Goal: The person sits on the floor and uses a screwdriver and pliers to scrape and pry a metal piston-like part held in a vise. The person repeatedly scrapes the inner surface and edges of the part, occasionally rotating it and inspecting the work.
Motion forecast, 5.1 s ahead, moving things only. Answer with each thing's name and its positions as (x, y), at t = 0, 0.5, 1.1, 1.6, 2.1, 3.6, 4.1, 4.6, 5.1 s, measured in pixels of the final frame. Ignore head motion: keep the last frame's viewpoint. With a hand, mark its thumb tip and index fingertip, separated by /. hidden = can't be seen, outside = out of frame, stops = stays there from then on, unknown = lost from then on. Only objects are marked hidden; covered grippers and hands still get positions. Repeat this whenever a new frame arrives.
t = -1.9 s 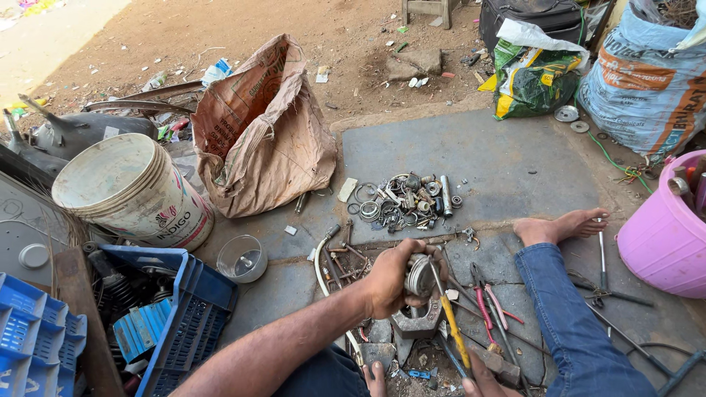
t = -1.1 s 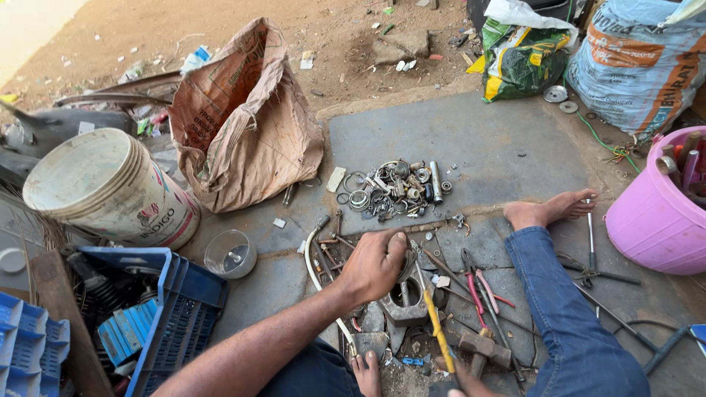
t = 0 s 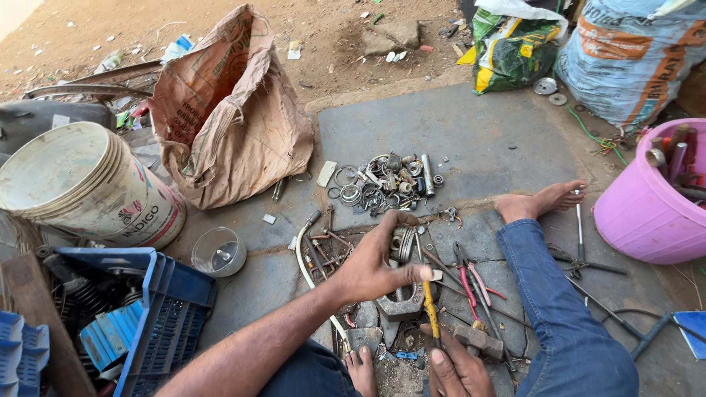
grooved metal piston: (404, 244) (409, 249) (398, 244) (410, 263) (406, 263) (419, 273) (426, 295) (421, 291) (415, 287)
green-handled screwdriver with yellow sleeve: (434, 322) (434, 311) (463, 323) (476, 330) (468, 329) (484, 332) (474, 342) (469, 345) (454, 332)
left hand: (422, 263)/(411, 224) (423, 245)/(417, 237) (425, 275)/(408, 231) (431, 304)/(414, 247) (411, 282)/(414, 248) (429, 305)/(429, 273) (434, 332)/(443, 301) (413, 311)/(415, 276) (414, 297)/(409, 260)
right hand: (435, 355)/(427, 331) (435, 341)/(435, 314) (493, 366)/(475, 341) (515, 378)/(504, 346) (500, 373)/(488, 341) (513, 382)/(491, 349) (501, 387)/(480, 360) (492, 391)/(476, 361) (469, 370)/(455, 350)

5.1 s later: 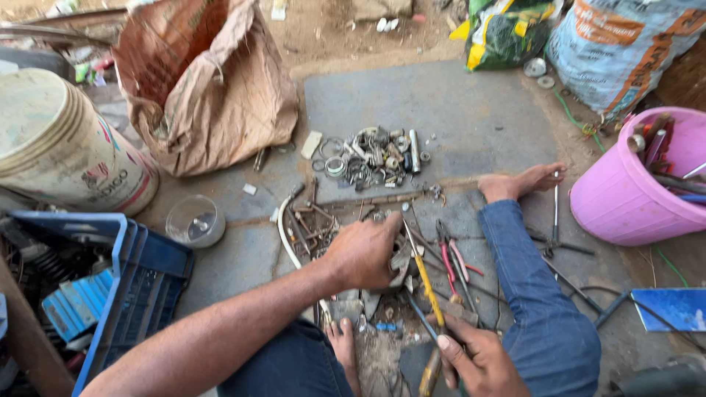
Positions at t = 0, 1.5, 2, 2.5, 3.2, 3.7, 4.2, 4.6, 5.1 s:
grooved metal piston: (398, 259) (409, 247) (399, 233) (406, 245) (407, 253) (404, 247) (402, 255) (401, 254) (396, 252)
green-handled screwdriver with yellow sleeve: (434, 302) (433, 295) (456, 296) (459, 293) (444, 292) (450, 292) (443, 292) (431, 301) (469, 279)
left hand: (396, 270)/(393, 233) (398, 264)/(396, 227) (401, 252)/(393, 216) (408, 263)/(406, 227) (417, 280)/(426, 253) (401, 264)/(398, 229) (406, 280)/(414, 244) (400, 276)/(405, 241) (406, 290)/(411, 247)
right hand: (447, 338)/(434, 320) (437, 296)/(426, 305) (452, 305)/(454, 271) (459, 301)/(453, 265) (441, 294)/(435, 279) (447, 297)/(446, 277) (441, 297)/(437, 278) (435, 312)/(431, 282) (464, 277)/(451, 267)

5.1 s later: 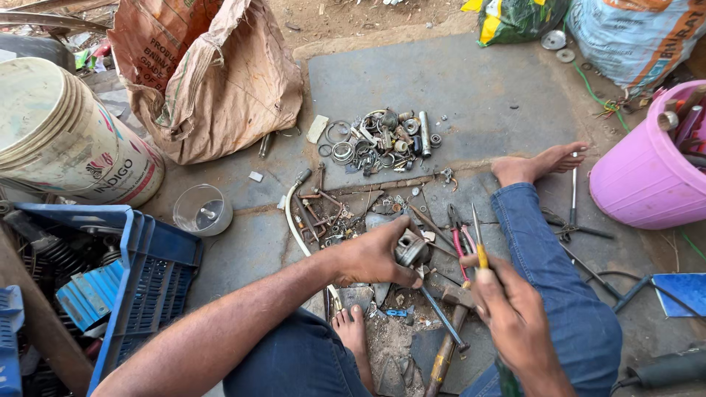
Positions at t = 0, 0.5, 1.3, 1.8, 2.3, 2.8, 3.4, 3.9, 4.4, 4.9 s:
grooved metal piston: (409, 247) (426, 261) (430, 261) (427, 263) (428, 267) (422, 239) (418, 224) (419, 233) (418, 225) (398, 211)
green-handled screwdriver with yellow sleeve: (485, 276) (492, 274) (496, 271) (487, 276) (497, 273) (484, 267) (490, 266) (495, 273) (495, 282) (503, 279)
left hand: (420, 287)/(425, 242) (433, 305)/(443, 243) (432, 298)/(453, 255) (426, 298)/(438, 250) (431, 302)/(448, 256) (428, 254)/(436, 233) (410, 202)/(426, 238) (411, 196)/(429, 253) (439, 225)/(417, 239) (379, 173)/(403, 221)
right hand: (480, 274)/(466, 263) (449, 267)/(450, 249) (462, 266)/(464, 252) (448, 275)/(447, 256) (458, 265)/(462, 257) (459, 250)/(456, 248) (466, 249)/(460, 247) (471, 252)/(465, 253) (461, 263)/(462, 275) (471, 263)/(471, 266)

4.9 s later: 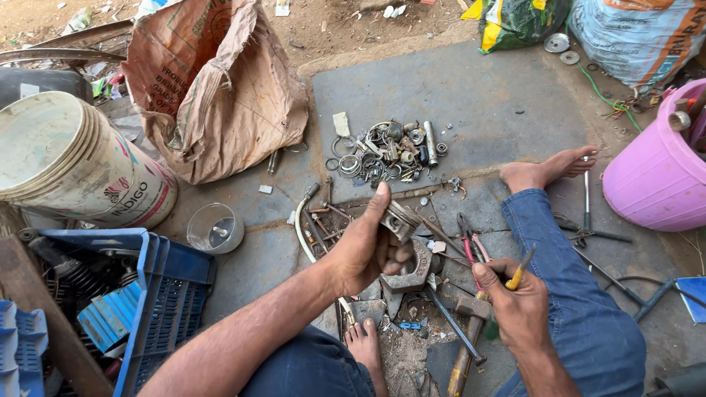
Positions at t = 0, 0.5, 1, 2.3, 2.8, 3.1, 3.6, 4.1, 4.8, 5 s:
grooved metal piston: (399, 222) (406, 230) (412, 233) (433, 238) (428, 231) (424, 235) (416, 225) (413, 222) (406, 269) (407, 275)
green-handled screwdriver with yellow sleeve: (511, 286) (520, 284) (497, 289) (482, 270) (487, 269) (489, 286) (474, 304) (496, 315) (474, 307) (478, 301)
left hand: (379, 186)/(405, 232) (384, 189)/(427, 238) (429, 247)/(417, 217) (437, 263)/(435, 218) (437, 250)/(441, 208) (427, 241)/(442, 214) (434, 252)/(427, 204) (420, 247)/(417, 202) (395, 273)/(405, 256) (395, 279)/(408, 260)
right hand: (478, 271)/(478, 273) (489, 269)/(491, 256) (477, 295)/(466, 295) (469, 319)/(467, 288) (486, 325)/(476, 294) (495, 332)/(489, 307) (486, 349)/(479, 326) (480, 347)/(477, 330) (495, 367)/(492, 334) (514, 350)/(504, 315)

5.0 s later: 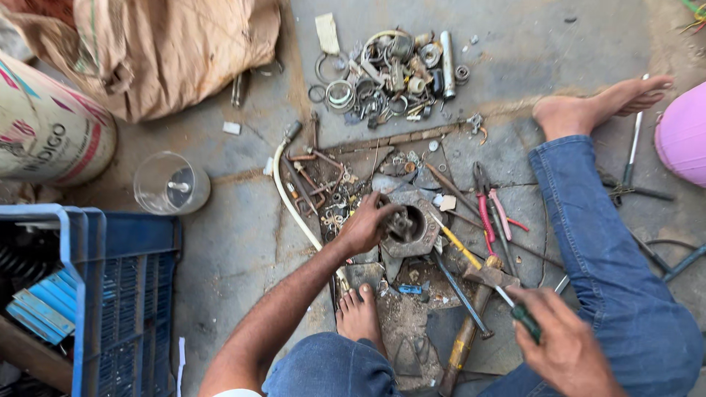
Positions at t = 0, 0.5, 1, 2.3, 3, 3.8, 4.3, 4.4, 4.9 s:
green-handled screwdriver with yellow sleeve: (481, 268) (468, 253) (454, 237) (435, 216) (432, 208) (418, 205) (418, 209) stops
left hand: (385, 227)/(401, 207) (386, 235)/(405, 210) (391, 232)/(404, 209) (384, 222)/(411, 212) (389, 220)/(410, 205) (391, 222)/(412, 207) (396, 220)/(413, 209) stops
right hand: (515, 324)/(511, 287) (501, 280)/(517, 257) (482, 236)/(501, 218) (444, 220)/(455, 204) (440, 212)/(457, 192) (425, 210)/(440, 191) (424, 215)/(438, 194) (423, 215)/(437, 197) (418, 216)/(433, 196)

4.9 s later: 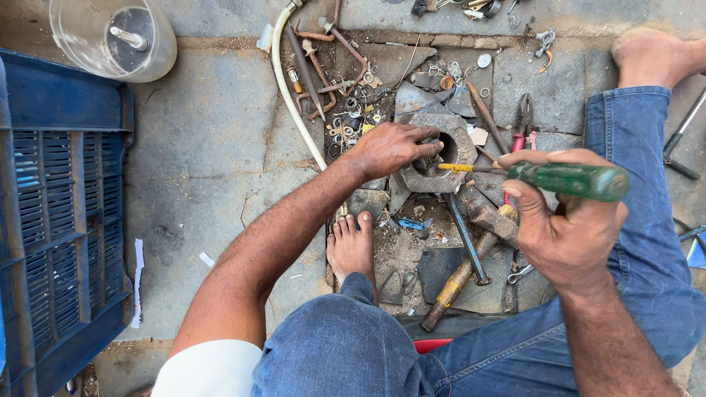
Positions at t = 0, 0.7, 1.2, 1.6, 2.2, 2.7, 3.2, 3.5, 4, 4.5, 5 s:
grooved metal piston: (427, 163) (425, 162) (432, 156) (439, 159) (440, 158) (437, 149) (425, 149) stops
green-handled screwdriver with yellow sleeve: (501, 171) (455, 171) (478, 164) (505, 162) (510, 158) (532, 157) (527, 170) (532, 160) (530, 160) (528, 167) (525, 168)
left hand: (417, 151)/(441, 144) (416, 159)/(443, 143) (426, 172)/(448, 137) (440, 174)/(456, 137) (433, 170)/(458, 139) (443, 167)/(445, 130) (434, 168)/(423, 137) (417, 167)/(430, 136) (417, 163)/(432, 129) stops
right hand: (508, 181)/(544, 159) (447, 183)/(485, 155) (477, 172)/(516, 148) (506, 167)/(548, 140) (507, 168)/(557, 141) (534, 163)/(586, 136) (533, 172)/(577, 156) (531, 171)/(581, 150) (531, 174)/(572, 151) (531, 183)/(565, 158) (528, 186)/(563, 161)

